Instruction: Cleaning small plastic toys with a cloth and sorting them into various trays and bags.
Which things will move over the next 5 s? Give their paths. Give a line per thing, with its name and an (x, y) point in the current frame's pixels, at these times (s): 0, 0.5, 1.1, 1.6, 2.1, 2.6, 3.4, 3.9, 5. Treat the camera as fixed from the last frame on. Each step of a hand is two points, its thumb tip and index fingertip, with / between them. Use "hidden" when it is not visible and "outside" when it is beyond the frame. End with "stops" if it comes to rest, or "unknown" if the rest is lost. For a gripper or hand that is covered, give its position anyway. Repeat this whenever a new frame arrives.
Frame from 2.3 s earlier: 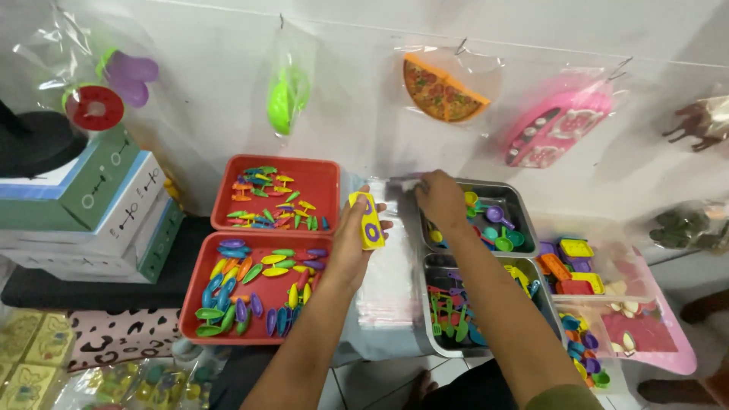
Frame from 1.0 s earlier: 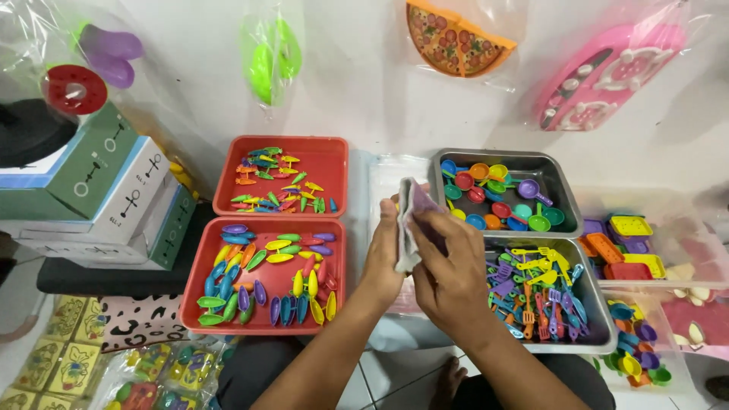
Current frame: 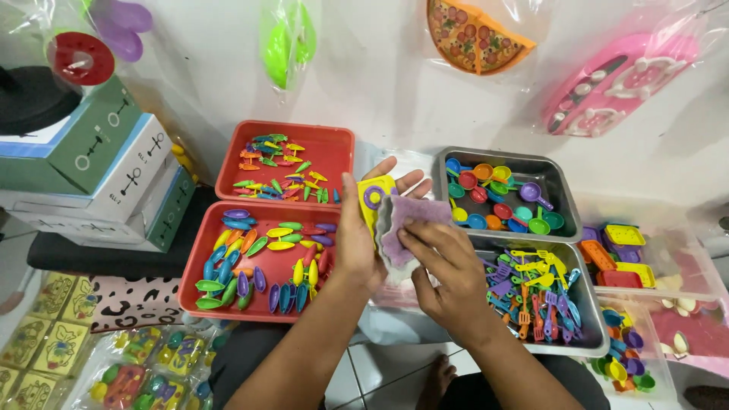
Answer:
yellow toy stove with purple burners: (379, 207) (382, 205) (384, 203) (389, 202) hidden hidden (377, 207) (361, 200) (389, 213)
purple and grey cloth: (410, 228) (417, 213) (398, 217) (397, 225) (400, 215) (419, 204) (402, 218) (386, 232) (414, 206)
left hand: (336, 177)/(389, 159) (363, 203)/(428, 177) (346, 178)/(391, 165) (330, 186)/(405, 163) (347, 181)/(398, 168) (371, 195)/(420, 186) (341, 185)/(397, 160) (309, 181)/(364, 151) (361, 184)/(410, 159)
right hand: (420, 254)/(396, 233) (407, 255)/(402, 224) (408, 246)/(387, 220) (393, 271)/(383, 237) (401, 252)/(386, 222) (421, 240)/(401, 208) (413, 249)/(390, 222) (399, 276)/(379, 252) (426, 237)/(410, 203)

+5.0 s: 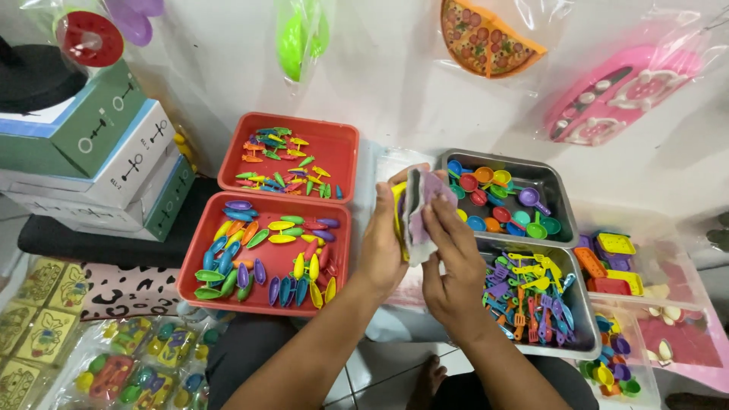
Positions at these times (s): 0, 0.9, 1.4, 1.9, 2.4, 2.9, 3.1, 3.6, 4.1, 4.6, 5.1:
yellow toy stove with purple burners: (401, 216) (408, 207) (411, 214) (420, 211) (419, 212) (406, 210) (401, 209) (389, 207) (408, 204) (393, 205) (381, 206)
purple and grey cloth: (425, 212) (416, 227) (417, 247) (425, 235) (425, 236) (433, 238) (443, 225) (402, 240) (418, 240) (440, 229) (392, 249)
left hand: (376, 186)/(423, 165) (378, 177)/(423, 162) (387, 184)/(428, 173) (399, 190)/(437, 180) (388, 187)/(437, 178) (413, 199)/(455, 205) (425, 193)/(455, 229) (352, 170)/(399, 159) (380, 194)/(416, 159) (433, 215)/(440, 173) (346, 165)/(381, 159)
right hand: (435, 242)/(422, 208) (425, 241)/(417, 209) (417, 254)/(403, 236) (421, 241)/(422, 245) (418, 242)/(416, 228) (428, 235)/(426, 229) (440, 226)/(438, 220) (409, 249)/(402, 234) (418, 251)/(411, 222) (443, 233)/(437, 205) (400, 263)/(386, 247)

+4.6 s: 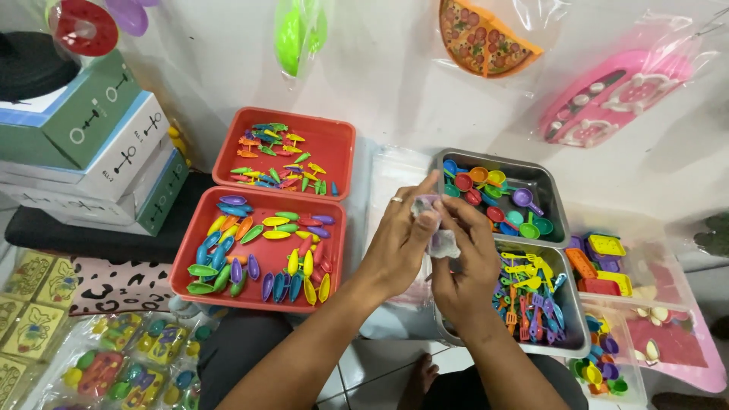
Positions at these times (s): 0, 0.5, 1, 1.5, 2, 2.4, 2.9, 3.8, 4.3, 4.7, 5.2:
yellow toy stove with purple burners: (389, 203) (377, 204) (402, 214) (402, 230) (407, 269) (393, 223) (412, 263) (384, 209) (423, 198) (414, 206) (411, 210)
purple and grey cloth: (436, 228) (388, 248) (427, 229) (426, 215) (422, 217) (417, 215) (440, 213) (399, 243) (446, 219) (422, 263) (450, 216)
left hand: (430, 214)/(437, 171) (343, 163)/(377, 157) (382, 168)/(416, 159) (392, 170)/(427, 227) (423, 192)/(436, 226) (360, 173)/(402, 165) (404, 190)/(436, 223) (357, 169)/(408, 176) (409, 191)/(409, 155) (402, 190)/(408, 150) (385, 179)/(417, 161)
right hand: (439, 232)/(433, 204) (396, 261)/(382, 246) (431, 232)/(430, 218) (438, 241)/(421, 222) (440, 243)/(418, 218) (430, 239)/(421, 219) (439, 234)/(422, 218) (402, 286)/(394, 261) (448, 237)/(457, 216) (425, 234)/(432, 222) (448, 223)/(450, 215)

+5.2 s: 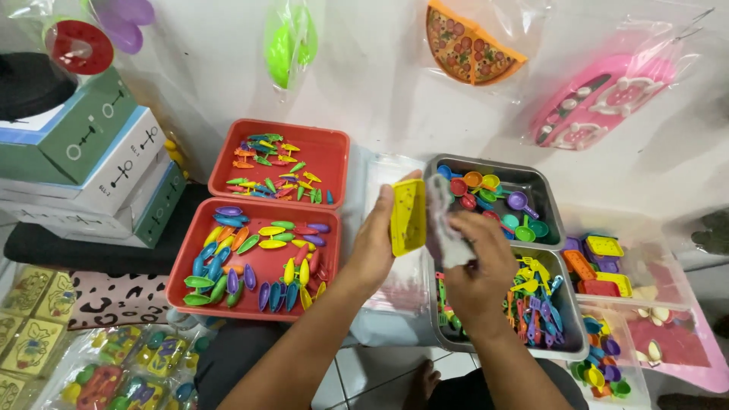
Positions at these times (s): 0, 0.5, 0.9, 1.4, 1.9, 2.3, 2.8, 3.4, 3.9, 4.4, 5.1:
yellow toy stove with purple burners: (408, 216) (413, 217) (415, 212) (411, 207) (416, 206) (418, 206) (410, 223) (425, 204) (431, 210) (420, 230) (420, 213)
purple and grey cloth: (445, 222) (431, 225) (427, 227) (418, 230) (416, 235) (418, 235) (438, 236) (433, 224) (432, 253) (441, 221) (427, 234)
left hand: (381, 186)/(413, 168) (400, 196)/(435, 186) (399, 196)/(431, 186) (389, 193)/(422, 180) (391, 194)/(421, 180) (397, 199)/(422, 186) (392, 190)/(421, 186) (415, 201)/(437, 202) (417, 209)/(436, 188) (412, 200)/(441, 198) (404, 196)/(437, 190)
right hand: (444, 228)/(445, 221) (445, 239)/(421, 219) (442, 250)/(421, 224) (430, 253)/(408, 229) (424, 253)/(402, 236) (433, 251)/(408, 229) (456, 239)/(442, 218) (437, 239)/(422, 221) (449, 256)/(435, 230) (450, 237)/(434, 212) (441, 247)/(418, 228)

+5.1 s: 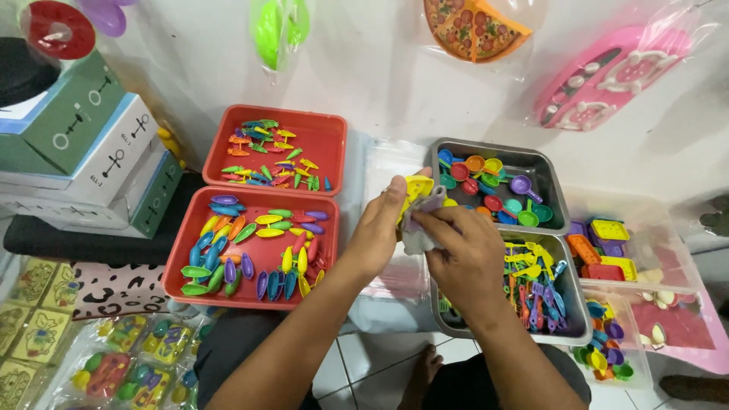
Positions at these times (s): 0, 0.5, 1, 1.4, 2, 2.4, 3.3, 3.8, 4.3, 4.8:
yellow toy stove with purple burners: (413, 198) (396, 198) (406, 192) (432, 201) (402, 194) (412, 198) (400, 192) (391, 199) (399, 192) (397, 195)
purple and grey cloth: (421, 220) (407, 237) (411, 230) (422, 255) (407, 225) (411, 226) (405, 252) (408, 229) (409, 227) (413, 215)
left hand: (397, 181)/(432, 173) (365, 172)/(411, 157) (377, 186)/(422, 153) (417, 212)/(449, 161) (375, 176)/(411, 169) (390, 182)/(428, 177) (372, 175)/(412, 155) (358, 174)/(403, 154) (374, 180)/(411, 153) (372, 178)/(411, 160)
right hand: (436, 232)/(412, 213) (413, 249)/(394, 232) (412, 243)/(396, 224) (429, 246)/(409, 235) (407, 245)/(388, 224) (419, 236)/(399, 223) (409, 258)/(381, 231) (425, 253)/(395, 229) (418, 251)/(393, 222) (416, 231)/(400, 210)

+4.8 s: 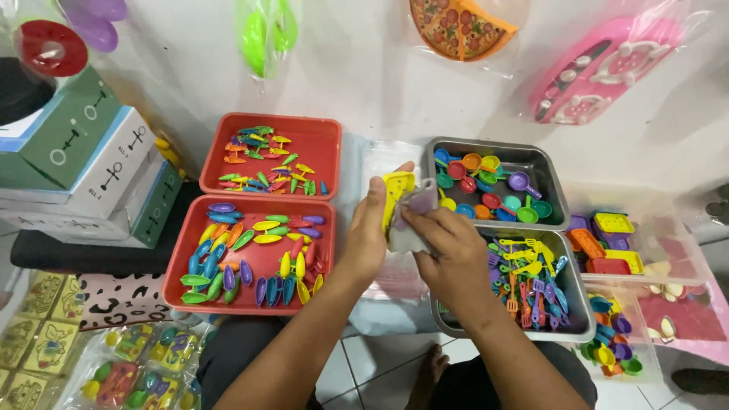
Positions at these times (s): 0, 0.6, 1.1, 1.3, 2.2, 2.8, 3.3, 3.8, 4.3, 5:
yellow toy stove with purple burners: (396, 198) (408, 210) (395, 208) (401, 208) (405, 260) (393, 256) (366, 199) (413, 231) (358, 197) (367, 212)
purple and grey cloth: (412, 218) (431, 213) (449, 233) (469, 213) (415, 211) (398, 223) (380, 250) (413, 217) (376, 241) (418, 230)
left hand: (370, 181)/(410, 163) (395, 184)/(437, 175) (381, 180)/(405, 161) (405, 187)/(401, 167) (382, 177)/(424, 179) (349, 178)/(407, 170) (317, 167)/(380, 148) (386, 196)/(440, 195) (312, 169)/(374, 149) (368, 176)/(376, 155)
right hand: (416, 234)/(399, 212) (426, 237)/(426, 207) (468, 211)/(462, 200) (499, 194)/(494, 195) (416, 237)/(402, 200) (391, 253)/(382, 219) (393, 272)/(371, 234) (411, 235)/(396, 196) (389, 276)/(360, 235) (441, 218)/(432, 225)

